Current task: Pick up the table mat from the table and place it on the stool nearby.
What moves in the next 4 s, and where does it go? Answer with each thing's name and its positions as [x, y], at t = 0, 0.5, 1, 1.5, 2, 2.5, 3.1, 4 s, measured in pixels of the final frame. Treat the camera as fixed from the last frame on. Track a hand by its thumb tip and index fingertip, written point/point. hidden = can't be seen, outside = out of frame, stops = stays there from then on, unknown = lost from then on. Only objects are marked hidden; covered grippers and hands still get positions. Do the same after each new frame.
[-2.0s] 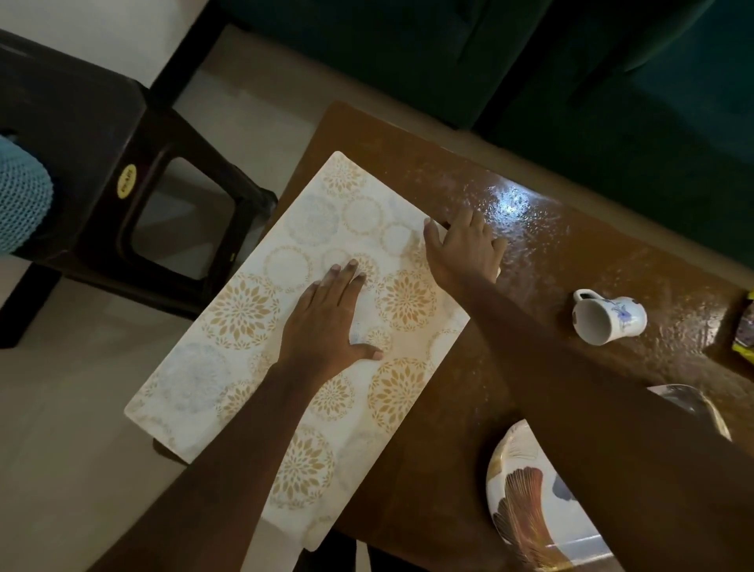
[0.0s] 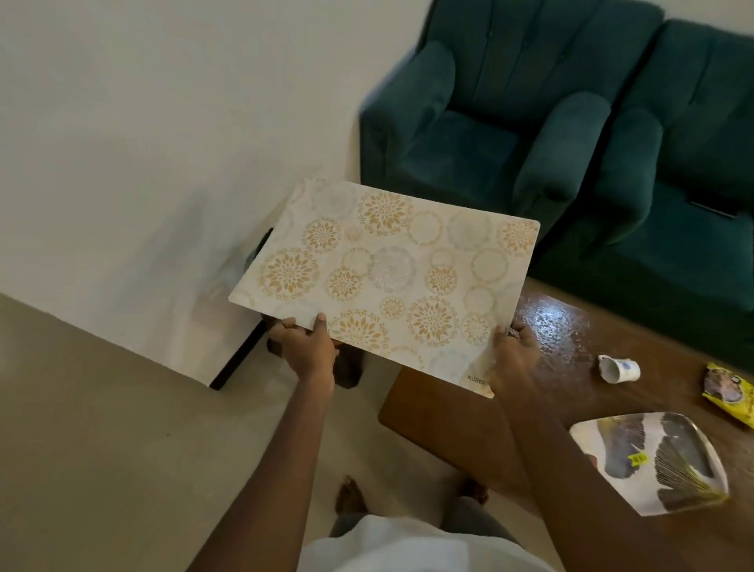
white floral table mat: [391, 274] [354, 224] [345, 184] [335, 190] [345, 210] [343, 235] [340, 239] [337, 241]
left hand: [321, 316]/[295, 322] [291, 257]/[275, 240] [266, 211]/[276, 215] [283, 210]/[290, 201] [309, 224]/[316, 206] [304, 249]/[316, 228] [299, 252]/[314, 233] [322, 221]/[322, 202]

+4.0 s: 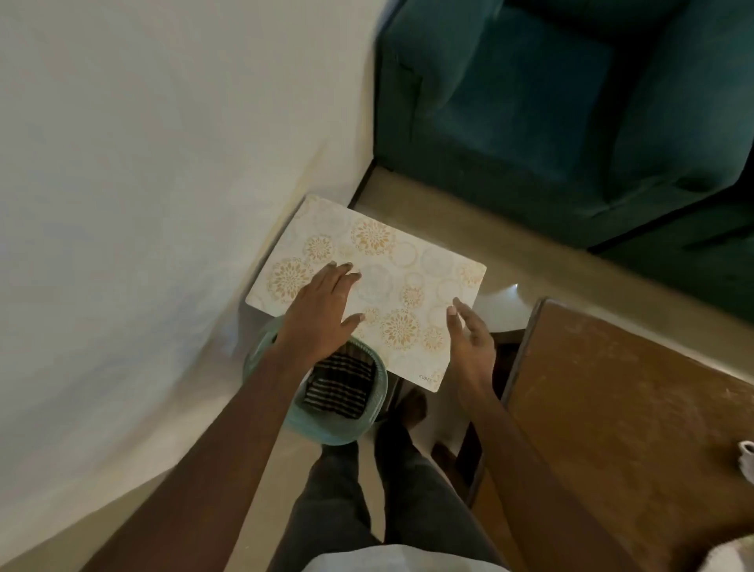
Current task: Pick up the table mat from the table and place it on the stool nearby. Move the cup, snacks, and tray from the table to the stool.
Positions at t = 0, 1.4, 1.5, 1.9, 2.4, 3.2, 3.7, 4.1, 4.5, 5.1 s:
white cup with blue flowers: [747, 461] [747, 461] [747, 461] [747, 461] [747, 461] [747, 461] [747, 461] [747, 461] outside outside
left hand: [360, 311]/[354, 270] outside outside outside outside outside outside outside outside outside
right hand: [450, 310]/[454, 299] outside outside outside outside outside outside outside outside outside

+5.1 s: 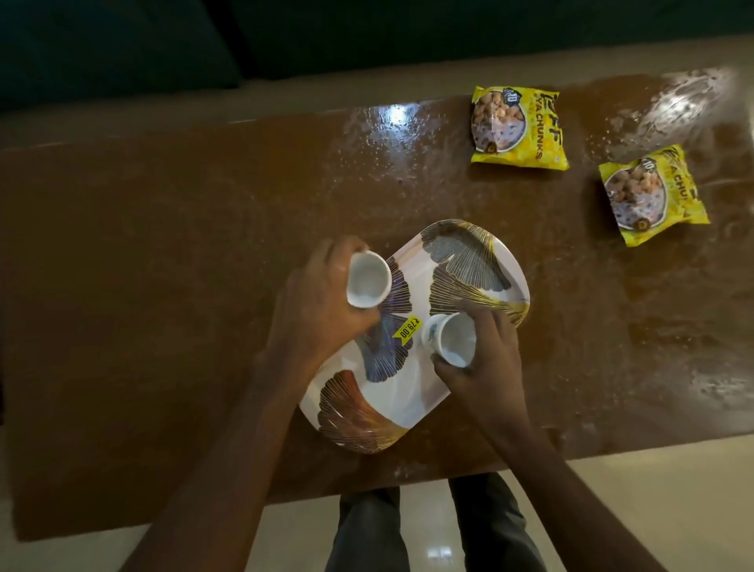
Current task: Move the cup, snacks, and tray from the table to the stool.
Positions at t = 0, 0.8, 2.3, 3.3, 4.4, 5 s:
white cup with blue flowers: [368, 280] [394, 309] stops
white cup with blue flowers: [454, 339] [436, 349] hidden [437, 350] stops
yellow soya chunks packet: [517, 127] [517, 127] [520, 127] [345, 291] [360, 373] [358, 369]
yellow soya chunks packet: [652, 195] [652, 195] [653, 187] [497, 251] [463, 287] [468, 291]
left hand: [384, 313]/[362, 250] [392, 336]/[395, 278] [537, 138]/[495, 134] [369, 324]/[353, 311] [353, 393]/[352, 405] [359, 383]/[301, 385]
right hand: [429, 357]/[455, 307] [421, 371]/[448, 322] [601, 203]/[628, 164] [539, 277]/[512, 259] [455, 314]/[439, 270] [468, 285]/[479, 240]

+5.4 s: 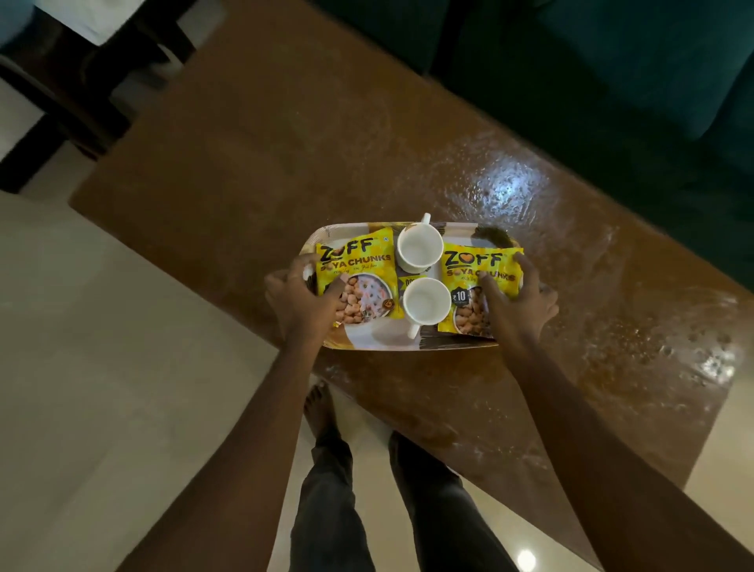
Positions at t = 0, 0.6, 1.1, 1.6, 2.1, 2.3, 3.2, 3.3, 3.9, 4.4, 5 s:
white cup with blue flowers: [419, 246] [219, 205] outside outside outside outside outside outside outside outside outside
white cup with blue flowers: [426, 302] [240, 311] outside outside outside outside outside outside outside outside outside
yellow soya chunks packet: [358, 278] [120, 287] outside outside outside outside outside outside outside outside outside
yellow soya chunks packet: [478, 289] [351, 271] [39, 200] outside outside outside outside outside outside outside outside
leaf-patterned serving tray: [412, 285] [236, 286] outside outside outside outside outside outside outside outside outside
left hand: [345, 280]/[317, 258] [87, 295]/[58, 264] outside outside outside outside outside outside outside outside outside
right hand: [483, 274]/[514, 257] [347, 234]/[397, 198] [25, 136]/[122, 93] outside outside outside outside outside outside outside outside

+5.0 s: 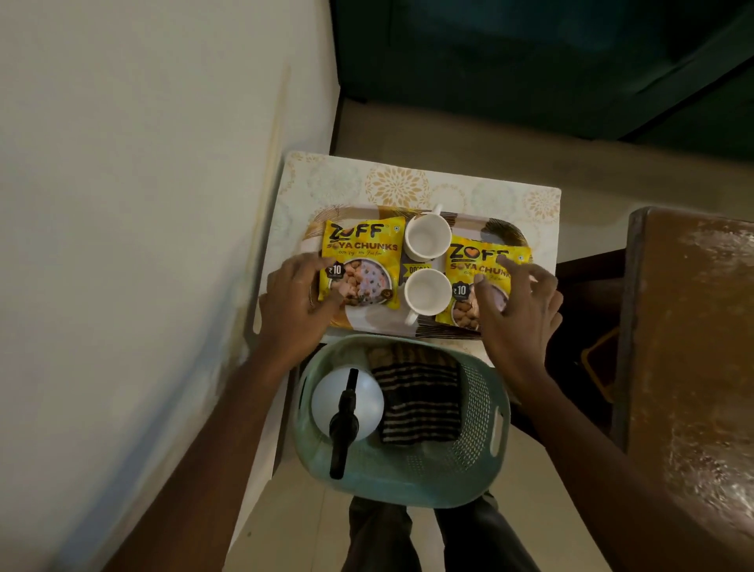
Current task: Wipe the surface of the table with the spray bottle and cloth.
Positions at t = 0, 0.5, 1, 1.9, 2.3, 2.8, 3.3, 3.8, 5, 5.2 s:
white spray bottle with black nozzle: [348, 406] [348, 406] [348, 415] outside outside outside outside outside outside outside
dark striped cloth: [418, 397] [418, 397] [404, 413] outside outside outside outside outside outside outside
left hand: [343, 287]/[333, 262] [339, 428]/[354, 362] [384, 459]/[352, 385] outside outside outside outside outside outside outside
right hand: [480, 277]/[497, 262] [407, 396]/[402, 356] [407, 400]/[412, 379] outside/[646, 532] outside outside outside outside outside outside

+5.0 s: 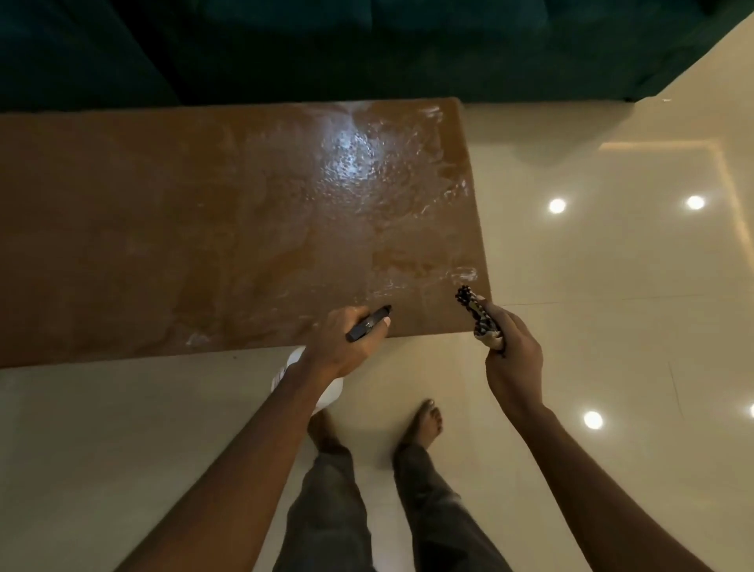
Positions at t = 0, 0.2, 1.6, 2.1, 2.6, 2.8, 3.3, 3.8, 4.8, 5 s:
white spray bottle with black nozzle: [312, 377] [342, 373] [342, 363] [334, 336] [343, 296] [351, 288] [349, 283] [353, 274] [335, 243] [328, 242]
dark striped cloth: [479, 316] [490, 308] [468, 269] [459, 276] [455, 273] [454, 276] [457, 274] [458, 273] [446, 226] [450, 208]
left hand: [385, 317]/[377, 335] [406, 321]/[388, 342] [381, 296]/[375, 316] [377, 265]/[375, 287] [393, 224]/[388, 247] [399, 215]/[398, 242] [403, 211]/[398, 244] [404, 203]/[401, 232] [334, 179]/[353, 192] [325, 190]/[346, 200]
right hand: [501, 348]/[484, 303] [509, 339]/[495, 297] [432, 278]/[446, 252] [429, 289]/[437, 261] [430, 289]/[433, 262] [431, 292]/[431, 267] [432, 293]/[434, 264] [434, 298]/[434, 266] [427, 243]/[427, 219] [426, 221]/[433, 200]

